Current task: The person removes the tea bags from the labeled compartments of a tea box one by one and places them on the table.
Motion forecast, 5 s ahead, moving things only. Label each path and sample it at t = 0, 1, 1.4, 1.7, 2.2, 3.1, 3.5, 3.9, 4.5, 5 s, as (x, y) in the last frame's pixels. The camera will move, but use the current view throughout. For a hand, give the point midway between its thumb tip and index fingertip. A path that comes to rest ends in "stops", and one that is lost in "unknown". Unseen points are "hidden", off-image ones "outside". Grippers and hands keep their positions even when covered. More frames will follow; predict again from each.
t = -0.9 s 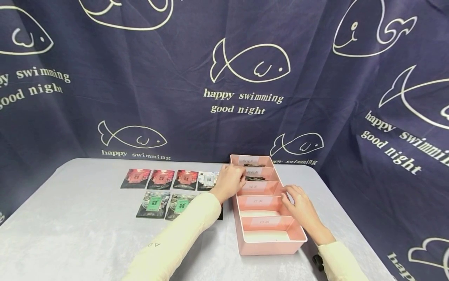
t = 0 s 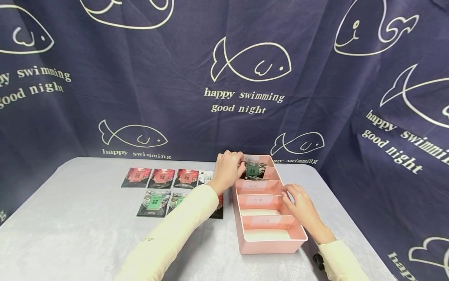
black tea bag with teal label: (254, 170) (233, 164) (206, 175) (193, 182) (169, 190) (129, 196) (124, 199) (126, 201) stops
left hand: (247, 162) (226, 155) (199, 165) (186, 173) (161, 180) (119, 184) (115, 185) (118, 186) (121, 188) (123, 185)

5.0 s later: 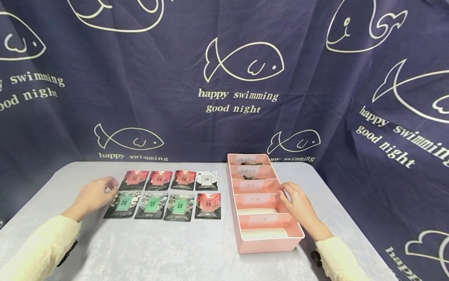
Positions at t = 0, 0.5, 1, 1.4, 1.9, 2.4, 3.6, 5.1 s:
left hand: (120, 188) (137, 183) (162, 182) (188, 182) (214, 182) (234, 176) (249, 179) (249, 167)

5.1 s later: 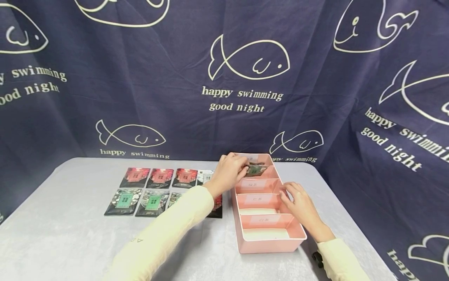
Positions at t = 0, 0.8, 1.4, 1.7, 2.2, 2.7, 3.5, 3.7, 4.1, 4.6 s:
black tea bag with teal label: (255, 169) (242, 162) (220, 174) (214, 186) (214, 210) (219, 236) stops
left hand: (252, 167) (238, 159) (216, 171) (209, 183) (209, 205) (213, 228) (210, 226) (210, 224) (213, 223) (213, 214)

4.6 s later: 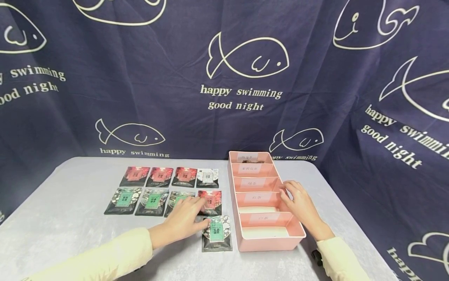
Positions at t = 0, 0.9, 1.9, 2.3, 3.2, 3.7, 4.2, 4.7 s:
left hand: (212, 212) (228, 183) (244, 163) (246, 163) (250, 166) (248, 165) (246, 162) (244, 158)

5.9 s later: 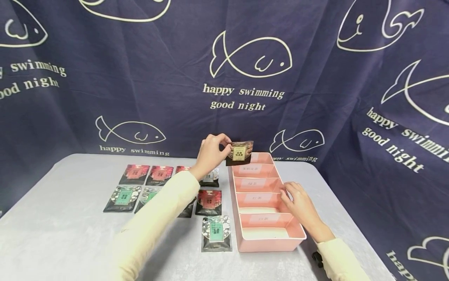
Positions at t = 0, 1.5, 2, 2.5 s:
dark tea bag with yellow label: (239, 153) (188, 215) (183, 234) (181, 235)
left hand: (234, 145) (182, 204) (178, 220) (176, 222)

